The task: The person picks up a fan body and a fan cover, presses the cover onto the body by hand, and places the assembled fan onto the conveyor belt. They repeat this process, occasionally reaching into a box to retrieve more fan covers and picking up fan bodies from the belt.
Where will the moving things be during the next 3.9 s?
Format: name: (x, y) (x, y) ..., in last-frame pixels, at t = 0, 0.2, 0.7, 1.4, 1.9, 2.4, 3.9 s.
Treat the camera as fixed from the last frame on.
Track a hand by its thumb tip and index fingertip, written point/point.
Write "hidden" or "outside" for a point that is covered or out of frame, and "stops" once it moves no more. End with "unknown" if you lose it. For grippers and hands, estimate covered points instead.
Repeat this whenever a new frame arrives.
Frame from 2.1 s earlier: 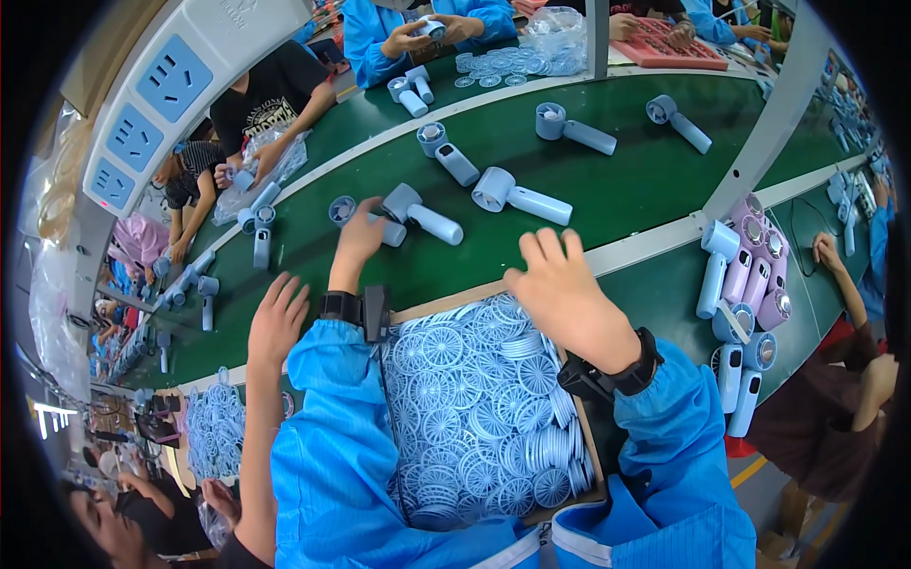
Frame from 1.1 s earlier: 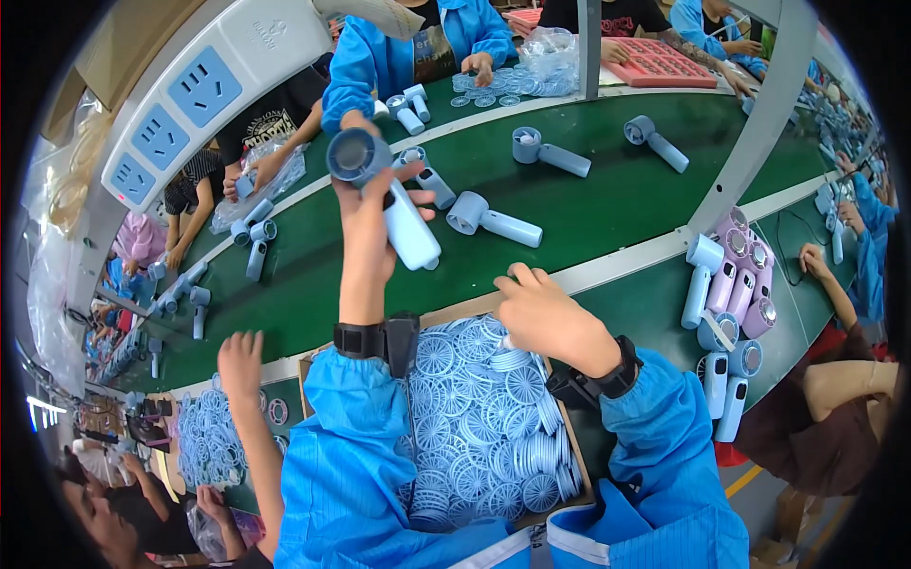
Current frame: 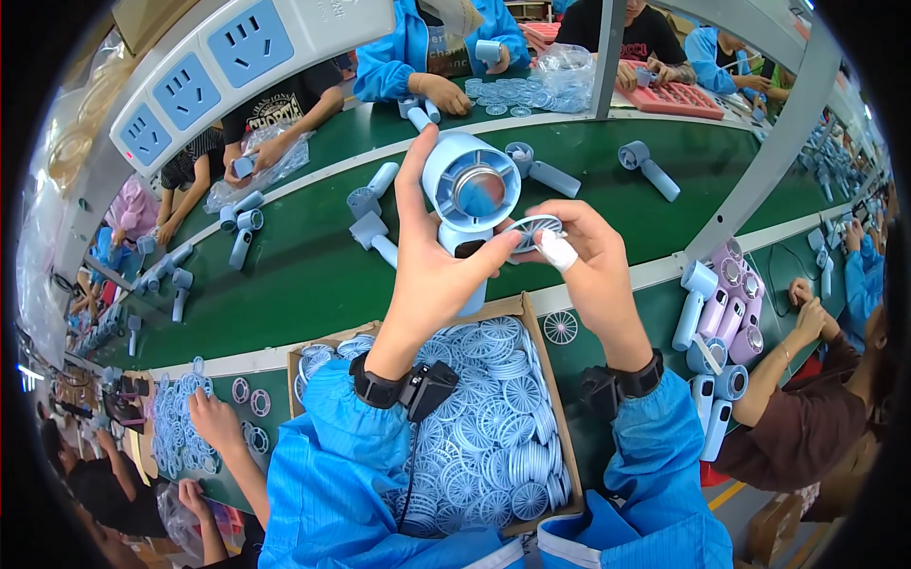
light blue handheld fan body: (468, 220) (454, 217) (492, 240) (494, 255) (494, 259) (483, 262) (475, 235)
round blue spoked fan cover: (531, 233) (515, 221) (535, 213) (531, 219) (528, 222) (512, 234) (497, 201)
left hand: (515, 233)/(425, 129) (500, 215)/(412, 135) (514, 225)/(478, 166) (462, 198)/(526, 251) (463, 193)/(524, 260) (460, 203)/(516, 262) (479, 229)/(462, 190)
right hand: (537, 241)/(531, 207) (525, 253)/(524, 213) (530, 252)/(541, 196) (527, 260)/(534, 205) (527, 267)/(526, 214) (512, 256)/(515, 179) (511, 245)/(515, 208)

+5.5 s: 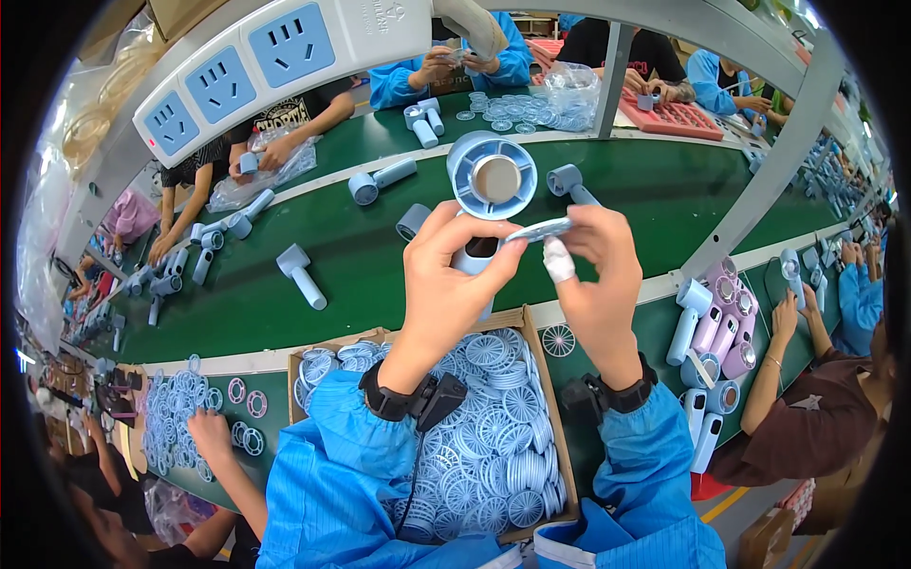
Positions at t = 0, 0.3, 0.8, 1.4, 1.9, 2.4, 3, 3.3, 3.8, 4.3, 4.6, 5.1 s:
light blue handheld fan body: (485, 216) (479, 217) (500, 238) (501, 273) (506, 275) (493, 281) (509, 267) (520, 268) (419, 246) (398, 246) stops
light blue handheld fan body: (572, 186) (572, 186) (572, 186) (572, 186) (572, 186) (572, 186) (572, 186) (572, 186) (572, 186) (517, 203) (509, 204) (456, 144)
round blue spoked fan cover: (539, 229) (534, 224) (577, 213) (544, 229) (547, 233) (525, 247) (527, 233) (535, 243) hidden hidden hidden hidden
left hand: (519, 250)/(511, 232) (517, 243)/(507, 233) (507, 226)/(506, 232) (477, 216)/(523, 286) (481, 217)/(525, 289) (475, 225)/(514, 303) (511, 235)/(514, 198) (513, 235)/(524, 200) (441, 244)/(431, 214) (529, 226)/(518, 209) (515, 243)/(510, 238) (468, 197)/(445, 176)
right hand: (552, 248)/(571, 213) (533, 254)/(550, 222) (555, 244)/(581, 197) (538, 272)/(548, 224) (534, 276)/(546, 227) (534, 271)/(525, 211) (539, 239)/(531, 203) (555, 231)/(538, 207) (481, 377)/(462, 350) (485, 378)/(470, 359) (497, 369)/(492, 359) (478, 367)/(487, 347)

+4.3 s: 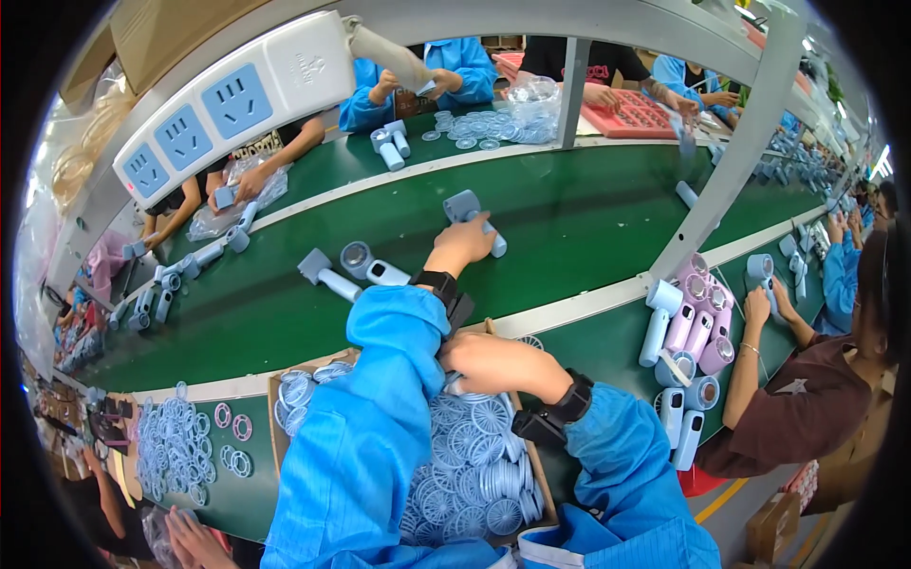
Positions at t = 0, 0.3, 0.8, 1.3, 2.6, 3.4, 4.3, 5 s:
light blue handheld fan body: (474, 220) (467, 222) (377, 183) (389, 237) (421, 249) (419, 271) (448, 267) (376, 275)
round blue spoked fan cover: hidden hidden (442, 382) (492, 274) (516, 253) (505, 252) (508, 244) (518, 287)
left hand: (496, 240)/(485, 223) (484, 257)/(480, 252) (427, 218)/(406, 199) (452, 212)/(400, 170) (495, 260)/(446, 167) (484, 252)/(453, 179) (495, 267)/(480, 189) (426, 255)/(401, 217)
right hand: (458, 391)/(443, 374) (468, 382)/(463, 373) (447, 382)/(456, 362) (492, 278)/(504, 254) (527, 250)/(501, 239) (494, 291)/(508, 238) (503, 277)/(508, 239) (526, 303)/(516, 287)

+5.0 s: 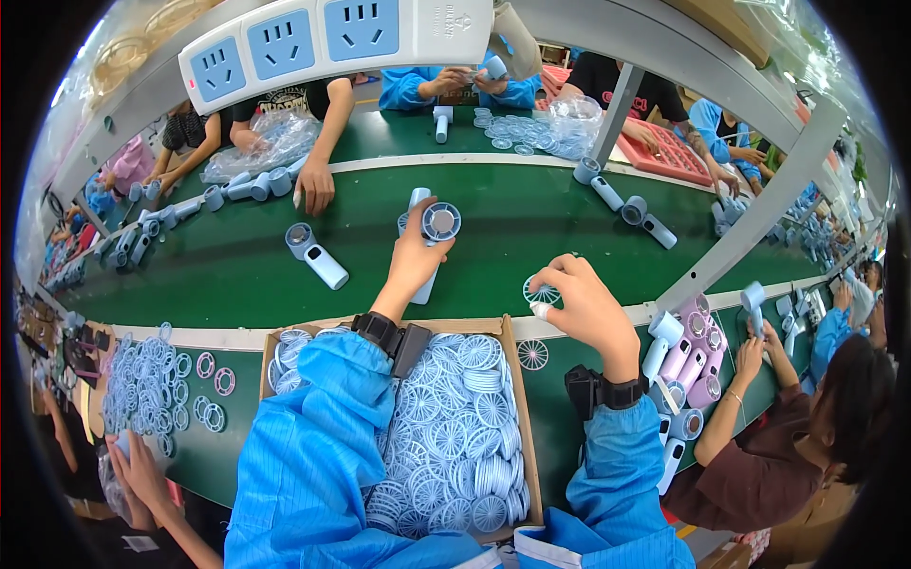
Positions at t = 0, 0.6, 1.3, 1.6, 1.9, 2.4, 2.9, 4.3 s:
light blue handheld fan body: (431, 246) (441, 247) (451, 249) (449, 249) (452, 251) (453, 251) (451, 249) (454, 239)
round blue spoked fan cover: (542, 290) (490, 288) stops
round pale spoked fan cover: (531, 354) (531, 354) (531, 354) (531, 354) (531, 354) (531, 354) (531, 354) (476, 291)
left hand: (452, 242)/(435, 199) (458, 242)/(443, 201) (464, 244)/(449, 201) (462, 246)/(447, 203) (463, 248)/(450, 205) (463, 251)/(451, 208) (466, 248)/(454, 208) (457, 204)/(477, 230)
right hand: (546, 307)/(539, 290) (545, 334)/(535, 323) (526, 355)/(521, 340) (521, 347)/(516, 331) (528, 330)/(521, 314) (524, 286)/(519, 272) (502, 294)/(497, 291) (485, 295)/(477, 275)

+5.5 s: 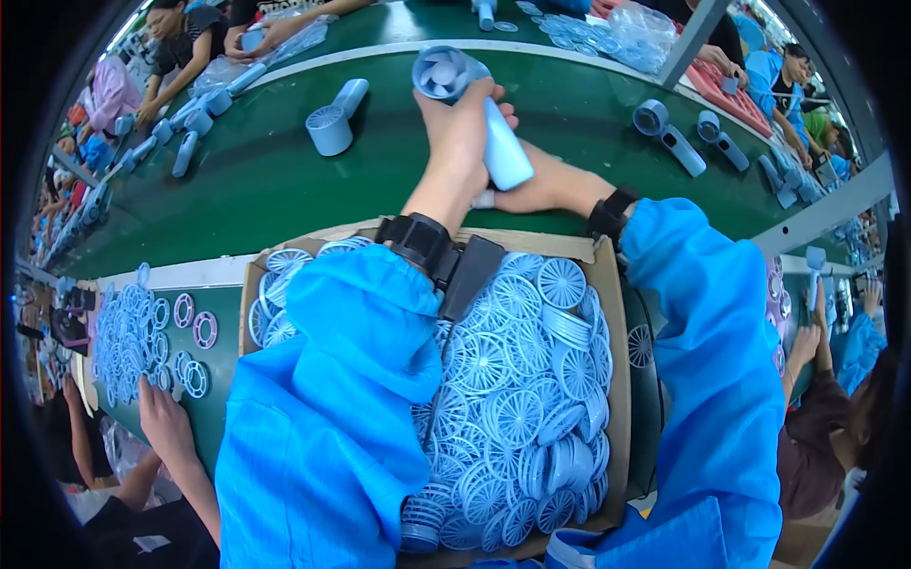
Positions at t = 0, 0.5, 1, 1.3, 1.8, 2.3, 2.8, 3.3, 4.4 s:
light blue handheld fan body: (473, 111) (459, 107) (574, 80) (754, 11) hidden (760, 83) (783, 98) (826, 128) (458, 94)
round pale spoked fan cover: hidden hidden (629, 107) (709, 98) (737, 97) (720, 86) (720, 88) (699, 76) hidden
left hand: (491, 87)/(455, 79) (475, 72)/(446, 73) (585, 96)/(519, 31) (663, 107)/outside (685, 103)/outside (624, 121)/(610, 1) (628, 134)/(633, 12) (668, 145)/(649, 30) (517, 185)/(514, 174)
right hand: (476, 191)/(468, 173) (483, 211)/(481, 192) (605, 120)/(599, 99) (674, 113)/(669, 77) (674, 138)/(694, 85) (661, 146)/(694, 80) (657, 149)/(684, 81) (674, 115)/(688, 53) (699, 158)/(722, 153)

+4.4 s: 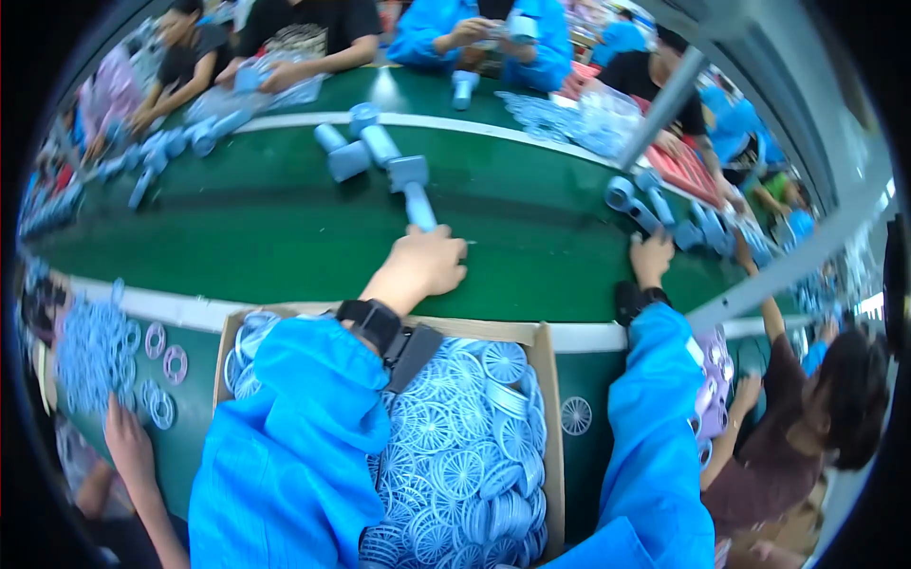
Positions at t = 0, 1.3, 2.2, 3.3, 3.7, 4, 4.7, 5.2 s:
light blue handheld fan body: (414, 191) (371, 204) (371, 204) (371, 204) hidden hidden hidden hidden
light blue handheld fan body: (633, 208) (459, 207) (457, 219) (599, 215) (598, 216) (614, 224) (634, 247) (633, 247)
round blue spoked fan cover: hidden hidden hidden (640, 249) (641, 269) (658, 286) (665, 260) (663, 253)
left hand: (460, 267)/(458, 256) (485, 194)/(455, 173) (483, 205)/(459, 180) (642, 258)/(607, 107) (647, 259)/(608, 107) (652, 271)/(635, 123) (633, 288)/(657, 184) (634, 283)/(649, 184)
right hand: (636, 235)/(659, 228) (494, 346)/(464, 334) (497, 354)/(479, 342) (651, 258)/(648, 228) (681, 287)/(630, 240) (695, 303)/(642, 244) (627, 280)/(676, 245) (628, 276)/(671, 239)

